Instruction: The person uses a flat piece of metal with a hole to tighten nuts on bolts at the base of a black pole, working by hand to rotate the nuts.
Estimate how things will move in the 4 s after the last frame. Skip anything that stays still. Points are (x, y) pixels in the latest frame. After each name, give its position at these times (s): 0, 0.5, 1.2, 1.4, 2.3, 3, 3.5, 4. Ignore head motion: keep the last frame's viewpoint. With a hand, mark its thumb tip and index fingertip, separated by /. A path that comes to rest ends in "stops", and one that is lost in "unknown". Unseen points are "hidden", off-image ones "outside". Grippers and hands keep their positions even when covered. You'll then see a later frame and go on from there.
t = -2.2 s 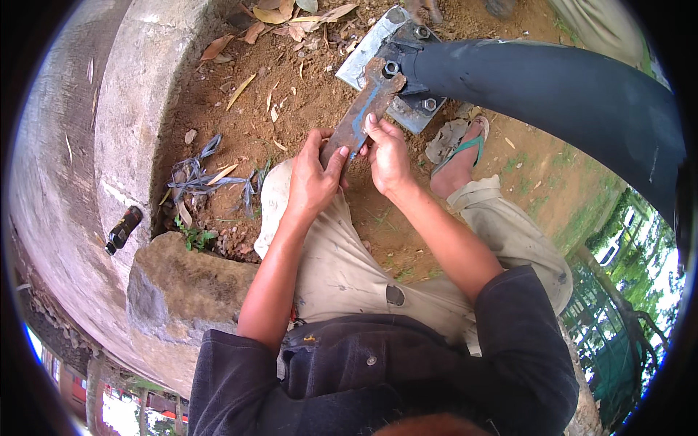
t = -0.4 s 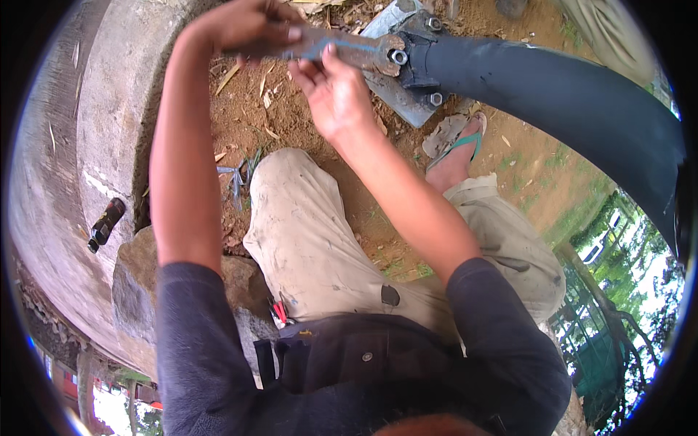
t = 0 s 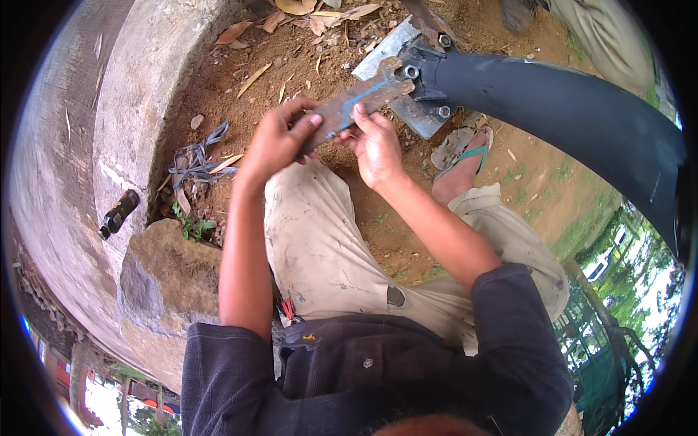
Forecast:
flat rusty metal wrench with blue mark: (351, 106) (359, 104) (360, 117) (334, 89) (353, 126) (328, 56) (320, 118) (355, 113)
steel hex nut: (411, 72) (411, 73) (408, 74) (399, 72) (408, 72) (400, 75) (408, 86) (408, 86)
left hand: (316, 117)/(317, 112) (329, 113)/(330, 104) (340, 150)/(335, 131) (282, 94)/(280, 88) (311, 161)/(310, 163) (274, 21)/(274, 32) (114, 22)/(92, 51) (129, 22)/(112, 47)
right hand: (358, 105)/(345, 113) (368, 101)/(353, 107) (371, 113)/(360, 121) (350, 87)/(341, 93) (375, 111)/(364, 121) (326, 51)/(318, 52) (311, 104)/(319, 118) (331, 118)/(343, 123)

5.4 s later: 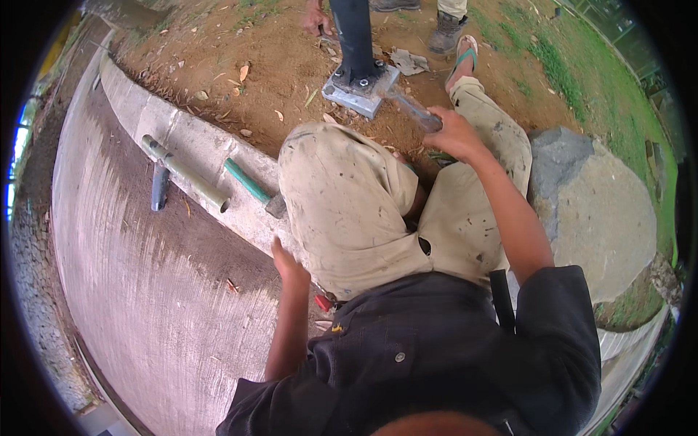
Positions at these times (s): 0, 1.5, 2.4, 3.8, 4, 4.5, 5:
flat rusty metal wrench with blue mark: (414, 110) hidden (382, 113) (388, 115) (392, 110) (395, 98) (382, 128)
left hand: (272, 233)/(285, 227) (358, 76)/(362, 77) (408, 111)/(410, 105) (379, 110)/(385, 116) (383, 110)/(389, 117) (384, 103)/(392, 108) (376, 116)/(382, 121)
right hand: (420, 137)/(423, 106) (388, 121)/(399, 102) (371, 127)/(383, 126) (386, 131)/(390, 125) (387, 125)/(389, 119) (401, 114)/(399, 108) (372, 139)/(382, 137)

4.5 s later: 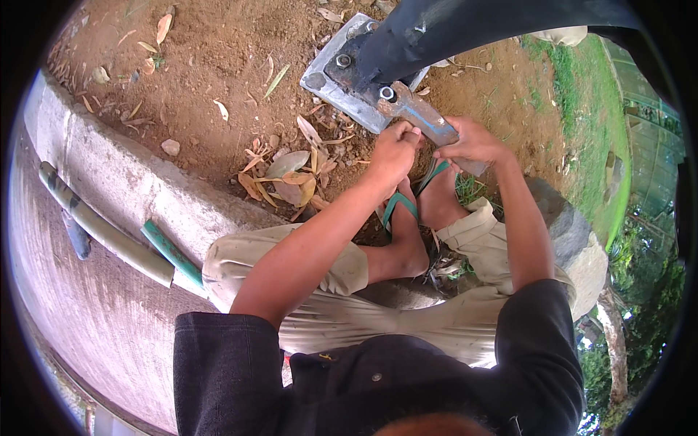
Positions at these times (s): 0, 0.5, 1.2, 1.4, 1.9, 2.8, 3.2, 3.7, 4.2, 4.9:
flat rusty metal wrench with blue mark: (432, 125) (402, 162) (425, 135) (397, 151) (432, 131) (392, 153) (354, 140) (426, 133) (367, 145) (399, 151)
left hand: (415, 129)/(421, 135) (396, 140)/(399, 145) (408, 123)/(413, 128) (385, 121)/(385, 128) (411, 122)/(417, 127) (384, 117)/(382, 127) (363, 113)/(347, 117) (401, 117)/(409, 127) (372, 114)/(360, 120) (384, 114)/(384, 124)
right hand: (436, 158)/(430, 138) (389, 184)/(397, 174) (421, 163)/(419, 144) (382, 171)/(389, 159) (431, 162)/(428, 144) (378, 165)/(378, 158) (336, 147)/(342, 146) (418, 141)/(420, 147) (345, 147)/(342, 152) (388, 149)/(386, 157)

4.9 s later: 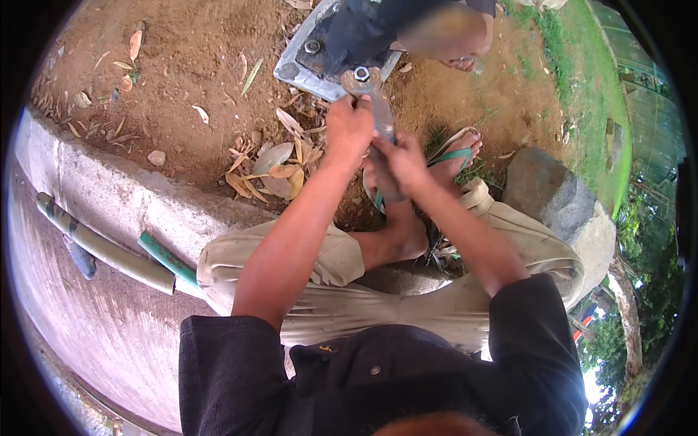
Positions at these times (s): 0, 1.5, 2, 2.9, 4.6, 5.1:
flat rusty metal wrench with blue mark: (383, 131) (401, 115) (389, 134) (378, 137) (364, 144) (402, 122)
left hand: (363, 95)/(364, 105) (379, 97)/(386, 105) (372, 102)/(376, 109) (363, 97)/(359, 105) (358, 102)/(350, 108) (383, 98)/(378, 107)
right hand: (371, 130)/(371, 139) (394, 121)/(395, 131) (381, 140)/(379, 148) (369, 137)/(362, 142) (358, 138)/(353, 146) (393, 124)/(393, 134)

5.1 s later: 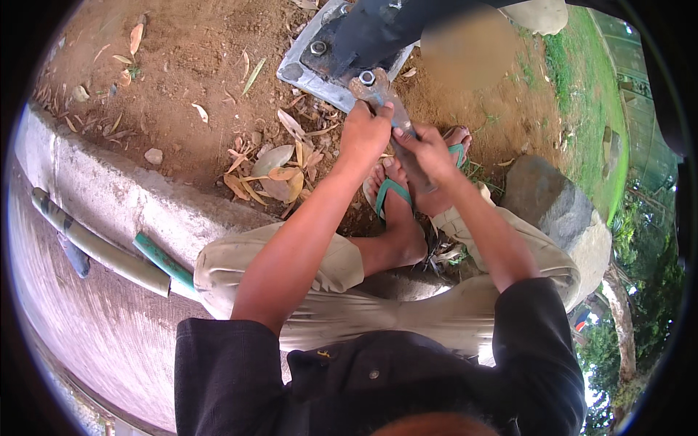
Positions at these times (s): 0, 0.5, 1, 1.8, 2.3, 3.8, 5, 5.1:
flat rusty metal wrench with blue mark: (401, 126) (356, 153) (399, 126) (392, 127) (365, 144) (387, 132) (363, 142) (359, 141)
steel hex nut: (368, 78) (357, 80) (367, 76) (358, 79) (351, 81) (362, 78) (361, 77) (356, 77)
left hand: (383, 102)/(377, 111) (358, 107)/(344, 115) (382, 101)/(376, 106) (374, 109)/(370, 116) (367, 106)/(347, 110) (378, 107)/(364, 117) (363, 100)/(351, 106) (361, 102)/(350, 108)
right hand: (392, 128)/(391, 138) (347, 148)/(341, 153) (392, 127)/(390, 138) (388, 130)/(390, 144) (354, 142)/(351, 147) (381, 137)/(381, 148) (354, 137)/(346, 150) (352, 138)/(345, 150)

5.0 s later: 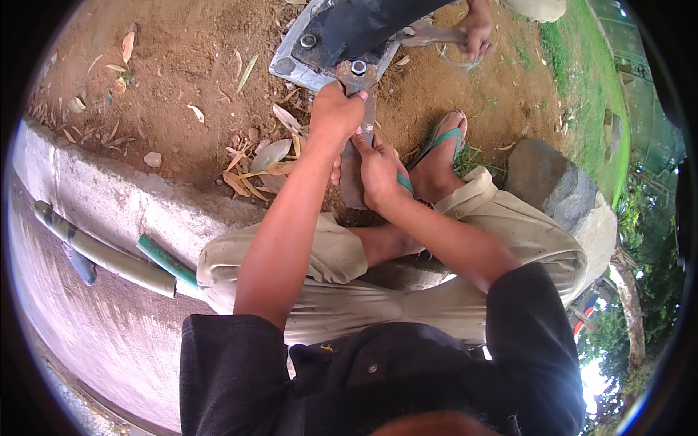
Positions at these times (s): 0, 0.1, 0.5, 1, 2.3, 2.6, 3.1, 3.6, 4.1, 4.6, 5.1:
flat rusty metal wrench with blue mark: (363, 133) (359, 132) (365, 132) (366, 133) (380, 129) (362, 143) (407, 102) (339, 139) (404, 106) (330, 139) (408, 105)
left hand: (360, 92)/(349, 98) (359, 94)/(348, 100) (359, 94)/(349, 96) (359, 92)/(359, 102) (361, 87)/(360, 99) (358, 94)/(350, 106) (386, 92)/(389, 98) (352, 91)/(335, 95) (382, 93)/(383, 99) (354, 96)/(333, 99) (389, 98)/(391, 106)
right hand: (354, 128)/(346, 141) (352, 129)/(345, 142) (351, 134)/(343, 139) (358, 132)/(350, 146) (370, 130)/(368, 140) (355, 140)/(350, 149) (408, 106)/(409, 116) (330, 132)/(323, 133) (403, 111)/(404, 121) (325, 130)/(320, 134) (412, 111)/(413, 121)

